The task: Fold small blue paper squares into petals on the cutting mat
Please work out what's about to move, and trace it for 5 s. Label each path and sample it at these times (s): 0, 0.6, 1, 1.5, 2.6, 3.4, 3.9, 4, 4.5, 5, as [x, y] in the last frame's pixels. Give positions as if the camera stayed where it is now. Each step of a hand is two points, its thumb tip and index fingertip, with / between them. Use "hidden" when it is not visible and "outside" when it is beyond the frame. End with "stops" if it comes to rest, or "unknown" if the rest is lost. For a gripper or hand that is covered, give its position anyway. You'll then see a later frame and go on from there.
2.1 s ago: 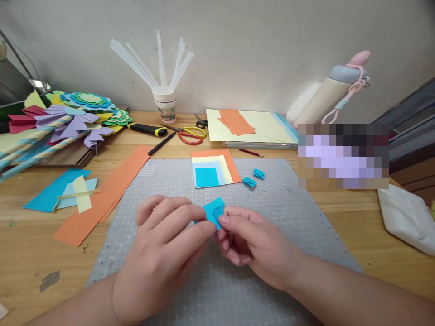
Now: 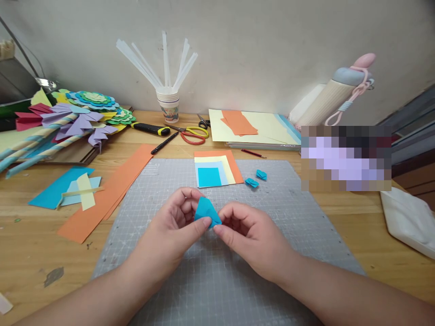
small blue folded paper: [207, 212] [208, 226] [215, 237] [216, 240] [214, 233] [217, 236] [217, 241] [217, 241] [219, 225] [222, 213]
left hand: [221, 216]/[209, 203] [223, 228]/[216, 209] [225, 216]/[220, 227] [228, 218]/[218, 229] [221, 216]/[214, 224] [221, 217]/[214, 229] [222, 225]/[214, 235] [223, 225]/[215, 234] [220, 216]/[212, 224] [223, 222]/[218, 232]
right hand: [219, 227]/[226, 232] [222, 223]/[230, 228] [222, 225]/[229, 230] [221, 221]/[228, 224] [222, 218]/[227, 227] [222, 223]/[231, 230] [219, 225]/[229, 235] [221, 225]/[229, 234] [221, 222]/[229, 229] [224, 220]/[228, 228]

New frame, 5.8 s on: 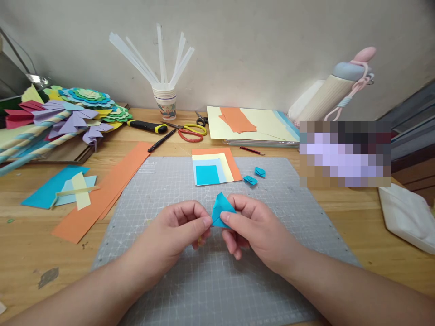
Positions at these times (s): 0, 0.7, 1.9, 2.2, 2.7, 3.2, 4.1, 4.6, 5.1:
small blue folded paper: [221, 210] [219, 215] [218, 221] [219, 221] [214, 207] [212, 209] [213, 212] [213, 212] [212, 204]
right hand: [224, 215]/[229, 224] [222, 221]/[227, 231] [220, 229]/[232, 237] [220, 229]/[230, 237] [226, 210]/[231, 209] [221, 218]/[232, 221] [225, 218]/[234, 224] [223, 220]/[234, 225] [222, 215]/[226, 203]

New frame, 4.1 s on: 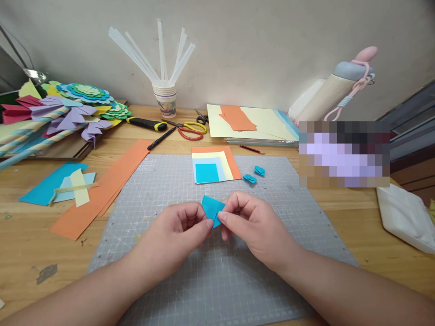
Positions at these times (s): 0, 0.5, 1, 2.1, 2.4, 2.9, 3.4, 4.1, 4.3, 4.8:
small blue folded paper: [213, 209] [212, 209] [211, 202] [210, 201] [214, 210] [218, 222] stops
left hand: [221, 221]/[215, 236] [223, 222]/[216, 235] [218, 218]/[211, 230] [214, 214]/[205, 227] [219, 225]/[218, 240] [213, 214]/[210, 224] [218, 214]/[212, 225] [221, 217]/[214, 224] [220, 216]/[211, 229] [216, 212]/[210, 219]
right hand: [224, 215]/[233, 221] [222, 217]/[233, 222] [221, 212]/[226, 201] [232, 192]/[239, 200] [218, 219]/[219, 212] [217, 220]/[228, 229] [221, 219]/[233, 225] stops

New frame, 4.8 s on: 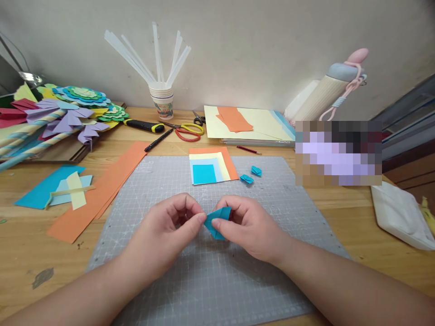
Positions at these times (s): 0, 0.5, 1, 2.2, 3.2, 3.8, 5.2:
small blue folded paper: [216, 222] [211, 210] [206, 213] [205, 220] stops
left hand: [213, 213]/[206, 220] [198, 215]/[203, 221] [200, 217]/[202, 227] [205, 223]/[203, 231] [206, 221]/[202, 229] [204, 218]/[200, 229] [185, 218]/[205, 224]
right hand: [218, 223]/[232, 227] [222, 215]/[217, 202] [223, 213]/[221, 223] [217, 219]/[222, 224] [218, 218]/[223, 224] [216, 216]/[222, 223] [204, 252]/[203, 250]

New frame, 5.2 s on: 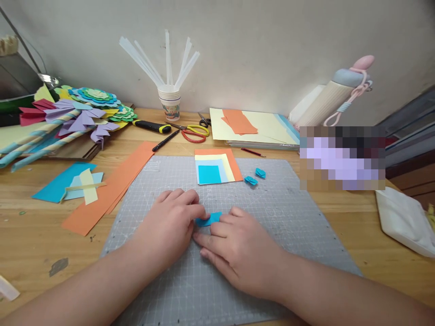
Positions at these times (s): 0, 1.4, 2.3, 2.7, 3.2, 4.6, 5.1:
left hand: [192, 215]/[210, 222] [216, 219]/[215, 221] [217, 218]/[213, 223] [215, 215]/[210, 221] [216, 213]/[212, 222] [214, 213]/[211, 221] [218, 217]/[214, 226]
right hand: [211, 248]/[208, 247] [229, 216]/[229, 224] [222, 229]/[225, 234] [220, 222]/[227, 231] [219, 218]/[227, 226] [217, 220]/[224, 222] [224, 220]/[230, 226]

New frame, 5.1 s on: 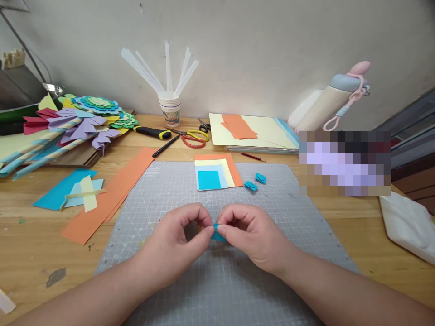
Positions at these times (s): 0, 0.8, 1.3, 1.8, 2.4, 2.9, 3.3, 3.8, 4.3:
left hand: [218, 225]/[214, 235] [217, 224]/[212, 234] [217, 218]/[214, 224] [218, 222]/[219, 224] [220, 223]/[218, 227] [220, 222]/[218, 230] [218, 223]/[213, 231] [224, 231]/[219, 239] [222, 227]/[218, 239]
right hand: [223, 228]/[229, 234] [225, 227]/[229, 235] [228, 221]/[231, 233] [226, 223]/[230, 233] [227, 224]/[232, 237] [227, 225]/[235, 238] [225, 228]/[229, 238] stops

